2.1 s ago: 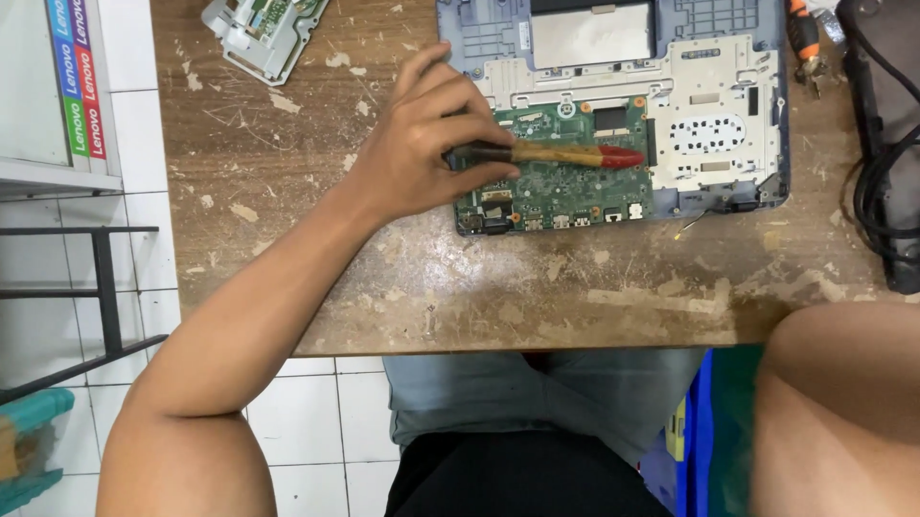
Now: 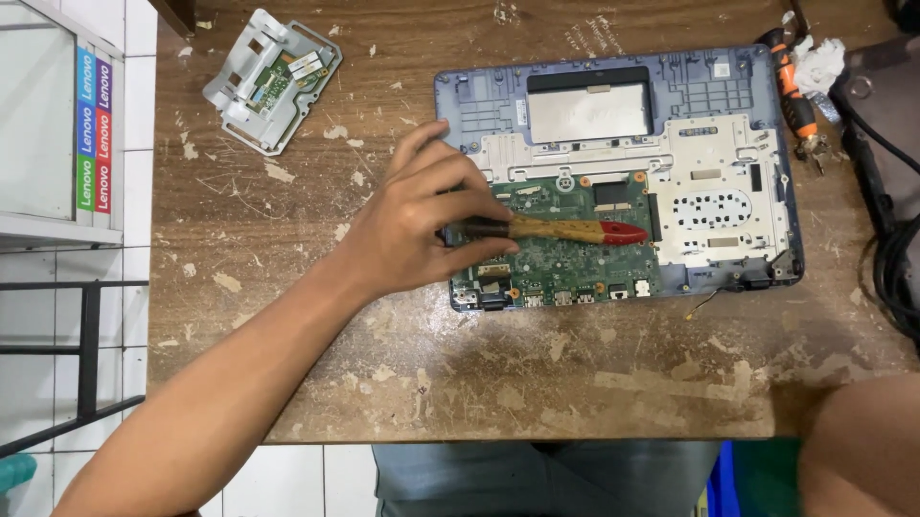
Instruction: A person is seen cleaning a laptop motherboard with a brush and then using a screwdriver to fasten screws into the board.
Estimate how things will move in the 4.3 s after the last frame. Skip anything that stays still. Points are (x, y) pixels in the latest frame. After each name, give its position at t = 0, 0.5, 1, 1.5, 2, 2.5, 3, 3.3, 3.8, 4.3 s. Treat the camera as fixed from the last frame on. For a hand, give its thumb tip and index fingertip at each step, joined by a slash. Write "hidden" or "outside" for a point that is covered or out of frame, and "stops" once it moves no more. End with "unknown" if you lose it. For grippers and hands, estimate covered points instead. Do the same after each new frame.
wooden brush with red tip: (546, 228) (550, 227) (546, 211) (522, 170) (508, 161) (566, 157) (574, 148) (568, 166) (566, 160) (549, 184)
left hand: (517, 248)/(505, 222) (522, 247)/(508, 222) (511, 219)/(505, 197) (502, 214)/(491, 200) (466, 174)/(475, 180) (467, 169)/(479, 172) (473, 186)/(485, 188) (473, 187)/(486, 189) (473, 182)/(488, 177) (447, 173)/(479, 160)

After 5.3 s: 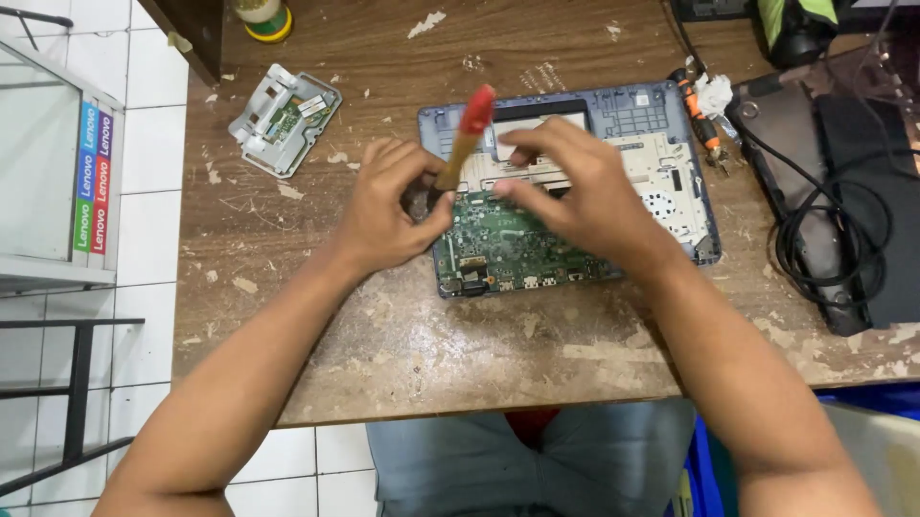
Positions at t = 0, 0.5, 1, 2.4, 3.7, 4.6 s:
wooden brush with red tip: (459, 152) (445, 151) (435, 138) (473, 149) stops
orange and black screwdriver: (699, 118) (699, 118) (700, 105) (561, 149) (549, 160) (538, 165)
left hand: (451, 198)/(445, 183) (449, 202)/(444, 182) (446, 194)/(442, 168) (487, 226)/(479, 185) (484, 209)/(481, 191) (489, 219)/(476, 194)
right hand: (497, 179)/(504, 146) (714, 102)/(747, 100) (709, 136)/(724, 108) (539, 159)/(593, 121) (538, 156)/(574, 145) (534, 168)/(570, 139)

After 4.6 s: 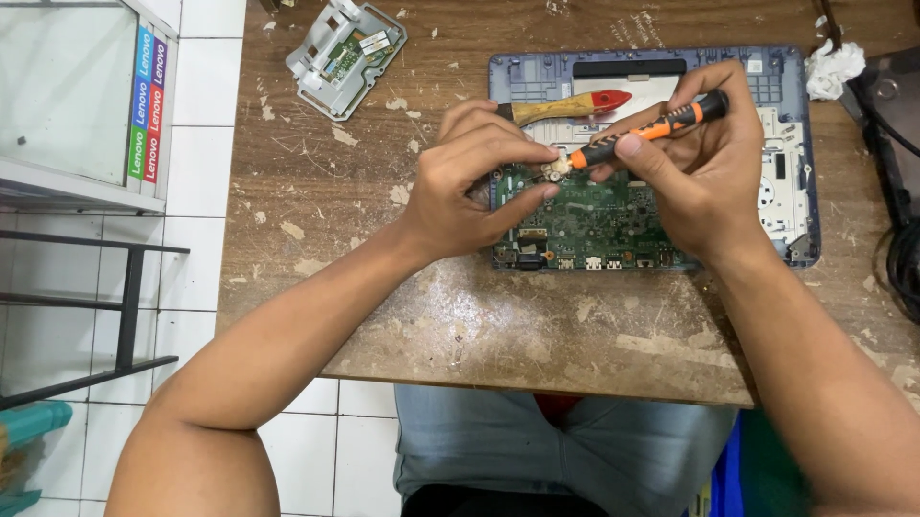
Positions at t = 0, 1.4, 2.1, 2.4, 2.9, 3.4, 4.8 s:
orange and black screwdriver: (641, 135) (636, 134) (664, 119) (662, 117) (662, 126) (735, 97) (671, 140)
open laptop chassis with green motherboard: (632, 178) (632, 178) (632, 178) (632, 178) (632, 178) (632, 178) (588, 151)
left hand: (561, 192)/(552, 162) (544, 165)/(541, 159) (526, 143)/(529, 133) (521, 146)/(534, 136) (521, 138)/(534, 131) (541, 165)/(550, 120) (514, 270)/(552, 149)
right hand: (624, 139)/(674, 107) (612, 142)/(673, 115) (652, 119)/(715, 95) (650, 114)/(717, 92) (636, 117)/(712, 110) (703, 84)/(797, 74) (643, 153)/(724, 84)

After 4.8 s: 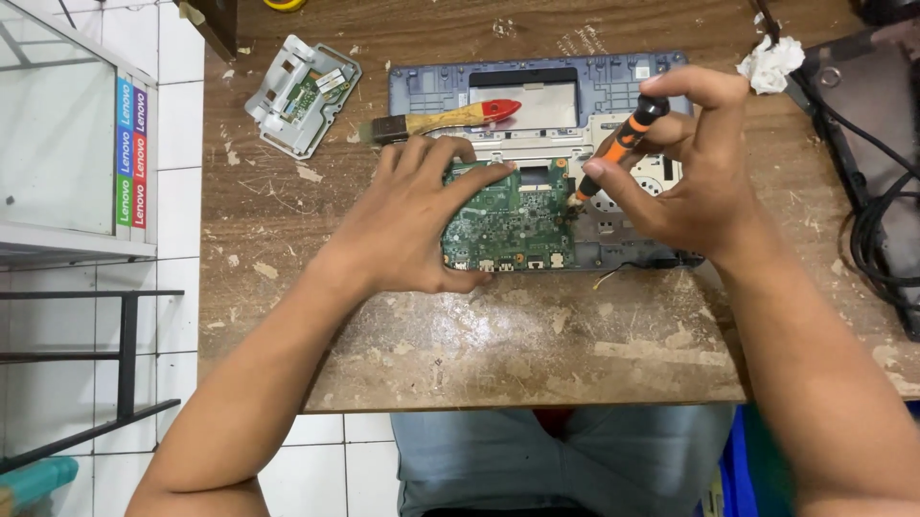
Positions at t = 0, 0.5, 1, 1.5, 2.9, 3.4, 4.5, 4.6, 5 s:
orange and black screwdriver: (615, 151) (607, 160) (594, 175) (595, 164) (593, 168) (588, 170) (594, 164) (584, 167) (593, 163)
left hand: (485, 288)/(508, 167) (480, 291)/(506, 174) (512, 262)/(513, 176) (596, 194)/(603, 142) (604, 189)/(591, 178) (608, 196)/(589, 182) (604, 185)/(599, 174) (608, 198)/(608, 160) (602, 185)/(585, 178)
right hand: (593, 164)/(654, 94) (585, 174)/(635, 111) (584, 200)/(610, 152) (577, 195)/(600, 135) (587, 213)/(598, 147) (574, 210)/(596, 145) (579, 209)/(604, 138) stops

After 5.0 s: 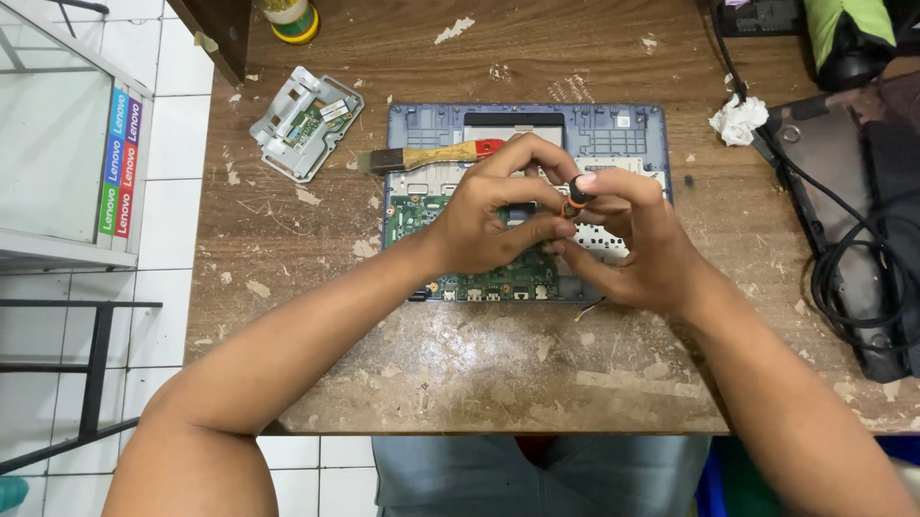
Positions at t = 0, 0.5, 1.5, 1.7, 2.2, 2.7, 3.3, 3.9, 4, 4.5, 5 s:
orange and black screwdriver: (574, 204) (560, 227) (581, 192) (576, 207) (578, 197) (574, 202) (563, 193) (569, 188) (575, 200) stops
left hand: (581, 226)/(566, 218) (582, 255)/(574, 192) (586, 218)/(569, 210) (589, 229)/(576, 206) (587, 221)/(585, 205) (575, 221)/(591, 173) (572, 208)/(580, 166) (569, 204)/(579, 160) (576, 220)/(582, 172) stops
right hand: (557, 245)/(582, 180) (553, 255)/(567, 213) (561, 236)/(591, 171) (555, 234)/(588, 175) (560, 242)/(572, 169) (549, 241)/(541, 216) (554, 236)/(547, 219) (549, 238)/(559, 219) (545, 239)/(564, 222) (545, 235)/(551, 225) (552, 238)/(554, 226)

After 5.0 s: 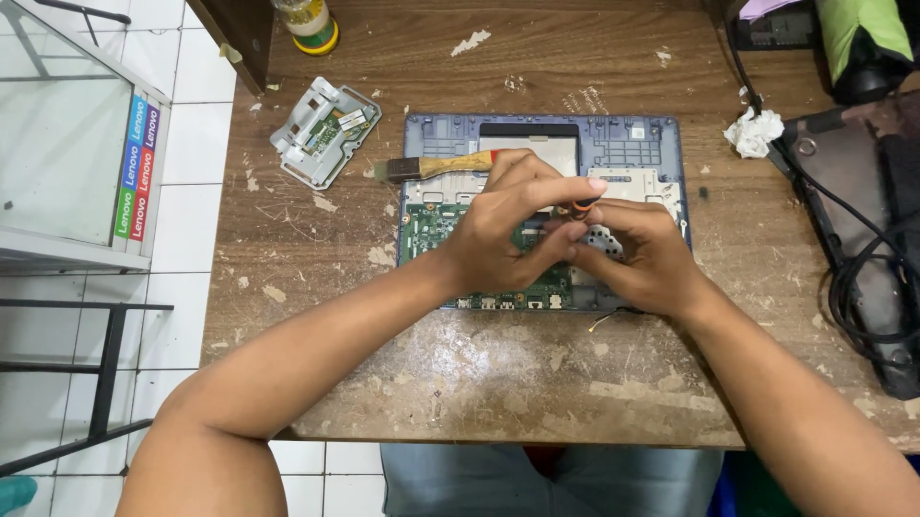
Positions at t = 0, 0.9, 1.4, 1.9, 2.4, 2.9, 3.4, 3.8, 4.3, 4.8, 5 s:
orange and black screwdriver: (579, 211) (572, 206) (575, 205) (574, 208) (571, 210) (573, 207) (570, 199) (575, 211) (572, 201) (570, 188) (570, 199)
left hand: (589, 230)/(600, 185) (589, 228)/(588, 178) (588, 227)/(590, 175) (587, 230)/(587, 177) (590, 233)/(590, 177) (586, 230)/(586, 175) (584, 218)/(586, 168) (591, 229)/(590, 174) (588, 216)/(589, 163) (586, 209)/(584, 149) (575, 201)/(586, 152)

